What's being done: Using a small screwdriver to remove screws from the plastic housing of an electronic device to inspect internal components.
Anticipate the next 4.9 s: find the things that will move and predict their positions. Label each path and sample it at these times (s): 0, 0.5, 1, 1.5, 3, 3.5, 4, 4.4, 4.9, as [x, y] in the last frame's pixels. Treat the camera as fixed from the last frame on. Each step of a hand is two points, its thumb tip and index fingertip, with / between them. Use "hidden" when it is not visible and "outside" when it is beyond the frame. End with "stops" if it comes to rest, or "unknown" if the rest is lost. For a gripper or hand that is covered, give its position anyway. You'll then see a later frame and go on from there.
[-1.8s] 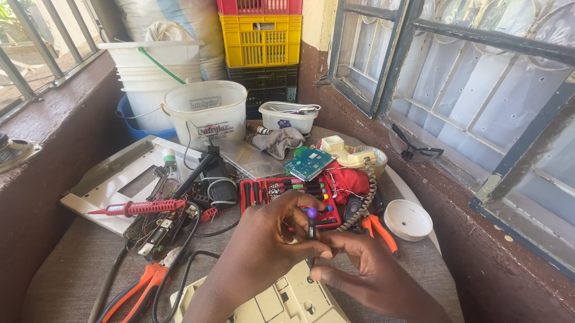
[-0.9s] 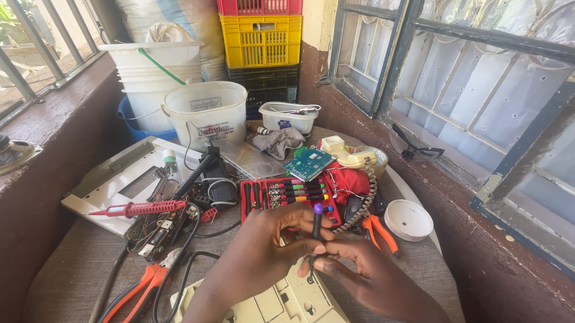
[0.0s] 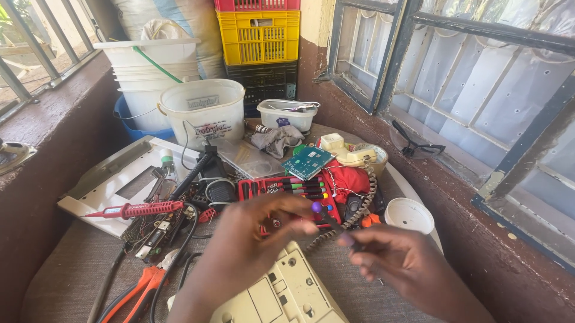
purple-capped precision screwdriver: [343, 235] [318, 252] [320, 258] stops
blue-capped precision screwdriver: [315, 205] [315, 205] [315, 205] [302, 200] [320, 233] [316, 230] [325, 192] [317, 200] [314, 208]
left hand: [317, 227]/[314, 214] [255, 212]/[247, 217] [254, 214]/[243, 228] [256, 215]/[244, 229] [257, 223]/[242, 232] [308, 229]/[311, 218] [259, 209]/[258, 213] [260, 212]/[259, 214] [259, 215]/[260, 221]
right hand: [354, 264]/[339, 243] [334, 275]/[335, 255] [306, 216]/[297, 204] [322, 211]/[303, 207] [345, 257]/[339, 251] [338, 244]/[341, 267] [334, 204]/[340, 198] [320, 207]/[329, 207] [318, 215]/[313, 211]

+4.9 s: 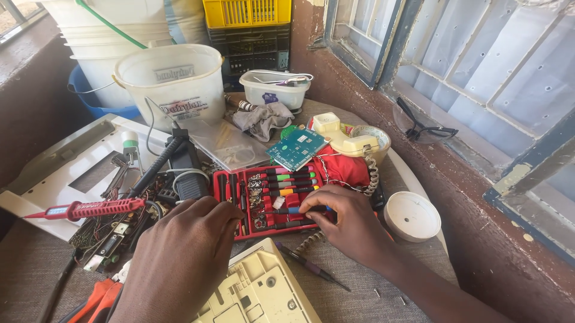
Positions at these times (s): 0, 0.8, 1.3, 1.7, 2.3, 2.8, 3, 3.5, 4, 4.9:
left hand: [234, 222]/[236, 227] [230, 225]/[228, 236] [234, 224]/[232, 237] [232, 224]/[234, 234] [230, 222]/[214, 244] [234, 229]/[210, 253] [230, 226]/[212, 255] [229, 227]/[213, 249] [220, 235]/[212, 252] [233, 230]/[210, 256]
right hand: [309, 215]/[303, 212] [311, 209]/[303, 204] [310, 207]/[300, 201] [335, 186]/[325, 181] [290, 192]/[279, 186] [290, 180]/[280, 173] [290, 172]/[276, 168] [286, 177]/[276, 172] [287, 177]/[280, 172] [291, 233]/[295, 222]

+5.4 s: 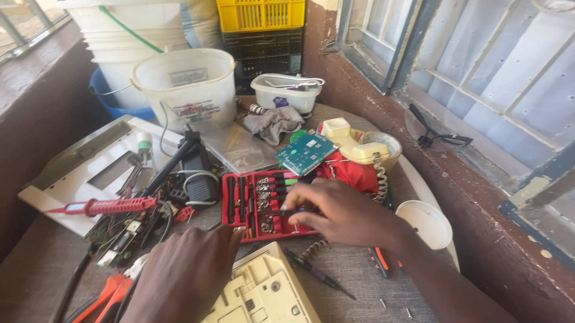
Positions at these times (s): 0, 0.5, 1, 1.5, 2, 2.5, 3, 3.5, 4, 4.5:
purple-capped precision screwdriver: [316, 272] [316, 272] [316, 272] [316, 272] [316, 272] [316, 272] [316, 272] [316, 266] [348, 310] [342, 309]
black precision screwdriver: [298, 211] [340, 300] [330, 297] [314, 302] [336, 280] [328, 218] [293, 229] [311, 227] stops
left hand: [236, 238]/[214, 266] [236, 233]/[210, 272] [244, 237]/[222, 267] [240, 237]/[225, 263] [246, 238]/[229, 260] [240, 239]/[221, 270] [243, 240]/[224, 256] [261, 242]/[241, 248] [284, 257]/[256, 265] [283, 260]/[260, 260]
right hand: [291, 220]/[292, 212] [360, 293]/[320, 313] [351, 296]/[310, 311] [347, 277]/[322, 311] [325, 302]/[316, 296] [322, 233]/[312, 219] [293, 237]/[286, 229] [322, 280]/[303, 254] outside/[322, 316] [321, 321]/[313, 311]

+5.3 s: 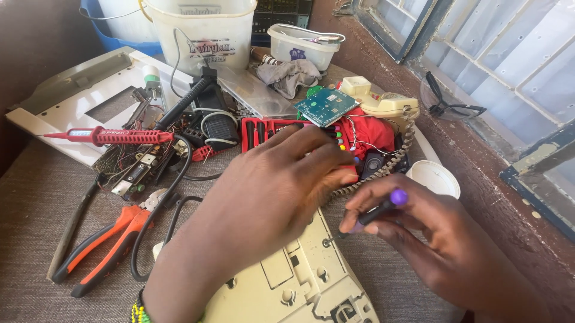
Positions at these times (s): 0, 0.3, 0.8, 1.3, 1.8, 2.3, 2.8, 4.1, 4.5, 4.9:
purple-capped precision screwdriver: [373, 214] [375, 186] [362, 176] [355, 174] [365, 164] [359, 181] [367, 195] [389, 208] [386, 201] [377, 194]
left hand: [348, 180]/[351, 170] [378, 190]/[406, 163] [376, 184]/[388, 147] [369, 181]/[377, 149] [370, 176]/[376, 131] [367, 186]/[387, 149] [391, 204]/[375, 184] [398, 199]/[417, 178] [408, 214]/[402, 179] [396, 205]/[397, 179]
right hand: [372, 224]/[349, 212] [363, 224]/[355, 219] [352, 214]/[335, 192] [350, 214]/[339, 219] [355, 212]/[337, 198] [355, 222]/[339, 205] [344, 234]/[332, 227] [343, 237]/[352, 224] [350, 235]/[342, 224] [359, 228]/[334, 236]

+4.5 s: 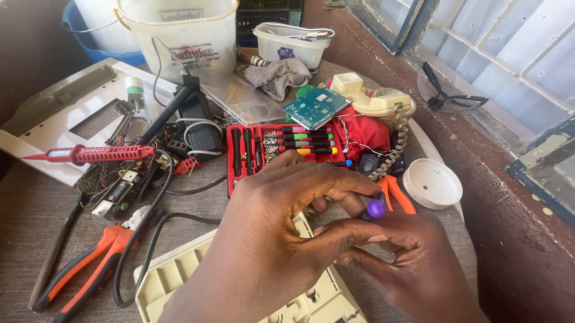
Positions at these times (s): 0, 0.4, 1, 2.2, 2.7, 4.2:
purple-capped precision screwdriver: [368, 214] [360, 206] [340, 193] [326, 186] [371, 278] outside
left hand: [386, 234]/[378, 194] [374, 222]/[376, 193] [357, 212]/[352, 172] [341, 190]/[329, 183] [277, 165]/[262, 212] [285, 254]/[251, 244]
right hand: [333, 252]/[324, 239] [341, 245]/[317, 252] [334, 241]/[319, 237] [317, 234]/[319, 244] [329, 309]/[330, 293] outside

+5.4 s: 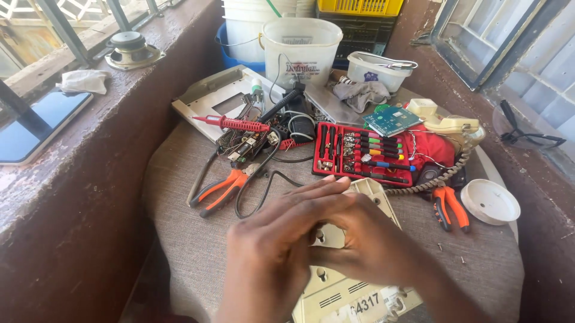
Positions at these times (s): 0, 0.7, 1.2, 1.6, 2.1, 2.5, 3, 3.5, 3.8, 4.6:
purple-capped precision screwdriver: hidden [319, 234] [300, 236] [310, 232] [306, 233] [304, 231] [314, 226] [313, 232] [313, 236] [322, 225]
left hand: [302, 217]/[354, 200] [345, 238]/[331, 232] [332, 233]/[299, 235] [329, 237]/[309, 230] [335, 238]/[308, 230] [331, 239]/[316, 228] [314, 236]/[323, 216] [316, 239]/[325, 221] [319, 246]/[319, 228] [312, 237]/[318, 218]
right hand: [294, 255]/[290, 225] [306, 251]/[298, 250] [304, 257]/[297, 254] [300, 257]/[295, 243] [300, 256]/[303, 258] [298, 259]/[294, 246] [309, 252]/[299, 252] [308, 257]/[303, 259] [312, 256]/[297, 259] [314, 257]/[292, 231]

